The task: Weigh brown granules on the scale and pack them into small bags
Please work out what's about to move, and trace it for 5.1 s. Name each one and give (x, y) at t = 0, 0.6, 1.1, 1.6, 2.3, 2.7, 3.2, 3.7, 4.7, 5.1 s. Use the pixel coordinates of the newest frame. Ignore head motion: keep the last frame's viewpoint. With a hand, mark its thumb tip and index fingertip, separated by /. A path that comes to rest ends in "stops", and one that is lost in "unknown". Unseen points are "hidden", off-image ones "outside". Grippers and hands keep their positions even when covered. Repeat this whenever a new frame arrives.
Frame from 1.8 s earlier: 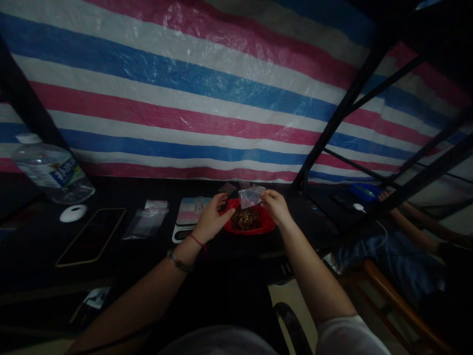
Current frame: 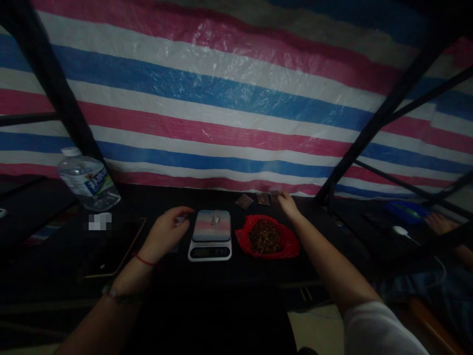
small clear zip bag: (275, 197) (221, 256) (215, 260) (219, 257) (219, 248) (243, 243) (279, 217) (270, 225) (261, 223) (220, 223)
left hand: (188, 220)/(193, 213) (213, 258)/(208, 264) (218, 258)/(215, 268) (223, 260)/(221, 272) (207, 249)/(209, 261) (230, 233)/(232, 244) (255, 220)/(255, 216) (251, 228)/(259, 216) (254, 230)/(251, 220) (205, 217)/(204, 215)
right hand: (278, 198)/(274, 194) (221, 270)/(218, 247) (210, 277)/(219, 272) (222, 260)/(222, 274) (231, 252)/(229, 235) (257, 241)/(251, 227) (294, 218)/(293, 211) (281, 219)/(277, 216) (277, 220)/(277, 218) (252, 229)/(251, 226)

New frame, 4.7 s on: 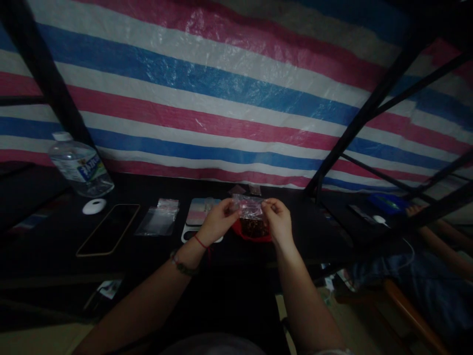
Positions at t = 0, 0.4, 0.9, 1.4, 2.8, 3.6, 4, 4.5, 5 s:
small clear zip bag: (249, 206) (210, 205) (163, 217) hidden hidden hidden hidden hidden hidden
small clear zip bag: (254, 189) (254, 189) hidden hidden (210, 241) (213, 244) (210, 243) (208, 236) (211, 236)
left hand: (242, 212)/(240, 204) (196, 199)/(196, 198) (154, 208)/(156, 201) (160, 198)/(156, 190) (211, 236)/(208, 246) (209, 242)/(206, 251) (204, 244)/(202, 254) (194, 234)/(193, 243) (190, 226)/(188, 236)
right hand: (263, 203)/(264, 203) (240, 211)/(240, 209) unknown

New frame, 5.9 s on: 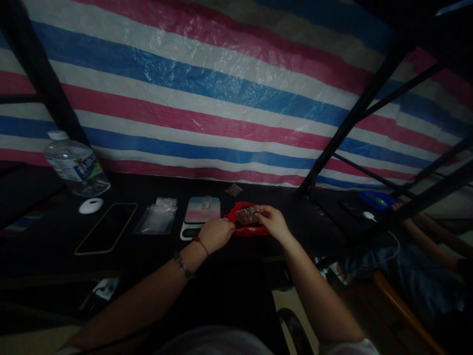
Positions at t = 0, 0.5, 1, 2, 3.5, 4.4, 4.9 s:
small clear zip bag: (248, 215) (252, 213) (259, 208) (245, 205) hidden hidden hidden
small clear zip bag: (234, 189) (234, 189) (234, 189) (234, 189) (232, 189) (199, 227) (211, 238)
left hand: (233, 230)/(231, 235) (236, 230)/(233, 234) (239, 228)/(236, 234) (243, 214)/(235, 200) (164, 198)/(164, 187) (198, 224)/(195, 228) (215, 240)/(209, 248)
right hand: (258, 213)/(256, 209) (259, 210)/(255, 209) (270, 201)/(266, 200) (258, 199)/(256, 198) (236, 195)/(230, 193) (227, 219)/(216, 221) (206, 250)/(210, 251)

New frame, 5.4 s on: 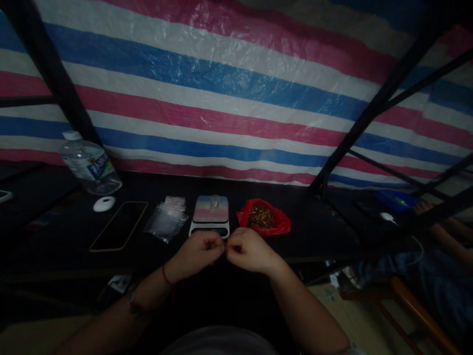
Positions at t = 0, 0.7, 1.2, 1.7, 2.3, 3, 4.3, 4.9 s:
small clear zip bag: (225, 246) (217, 236) (266, 211) (267, 203) (275, 202) (286, 212) (283, 180) (246, 180)
red plastic bag of brown granules: (263, 218) (263, 218) (263, 218) (263, 218) (263, 218) (269, 220) hidden (258, 201)
left hand: (223, 251)/(218, 257) (209, 229)/(203, 242) (223, 233)/(225, 243) (251, 246)/(254, 245) (254, 241)/(260, 227) (264, 220)/(267, 224) unknown
right hand: (231, 250)/(235, 258) (219, 244)/(217, 231) (277, 211)/(278, 201) (273, 198)/(270, 193) (281, 201)/(279, 194) (296, 216)/(290, 214) (292, 184)/(287, 183) (252, 191)/(254, 190)

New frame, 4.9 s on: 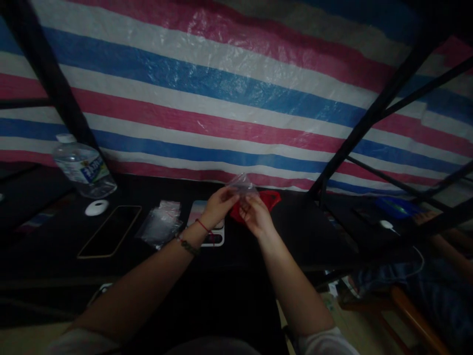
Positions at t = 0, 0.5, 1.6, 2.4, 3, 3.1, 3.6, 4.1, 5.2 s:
small clear zip bag: (241, 186) (156, 217) hidden hidden hidden hidden hidden hidden hidden
stack of empty clear zip bags: (160, 225) (160, 225) (169, 227) (164, 241) (136, 240) (135, 241) (144, 246) (139, 240) (149, 240)
left hand: (238, 198)/(237, 193) (150, 210)/(151, 212) (165, 223)/(162, 203) (160, 236)/(153, 211) (126, 247)/(121, 221) (125, 251)/(120, 222) (129, 252)/(127, 223) (135, 242)/(132, 221) (147, 241)/(139, 221)
right hand: (247, 199)/(249, 197) (175, 221)/(176, 217) (165, 223)/(159, 197) unknown

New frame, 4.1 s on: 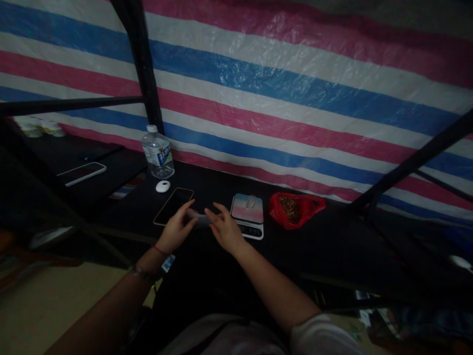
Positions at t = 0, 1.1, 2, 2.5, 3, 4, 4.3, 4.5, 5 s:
stack of empty clear zip bags: (200, 218) (209, 220) (250, 212) (250, 216) (248, 239) (258, 247) (257, 255) (258, 255) (276, 248)
left hand: (197, 218)/(194, 201) (209, 219)/(202, 202) (250, 205)/(249, 189) (241, 207)/(238, 202) (239, 241)/(239, 224) (248, 245)/(250, 242) (251, 255)/(246, 252) (255, 258)/(246, 252) (268, 243)/(264, 245)
right hand: (213, 224)/(205, 211) (222, 227)/(218, 207) (251, 205)/(249, 198) (253, 222)/(254, 218) (254, 247)/(253, 235) (260, 250)/(257, 246) (254, 269)/(255, 249) (262, 261)/(263, 257) (277, 244)/(278, 246)

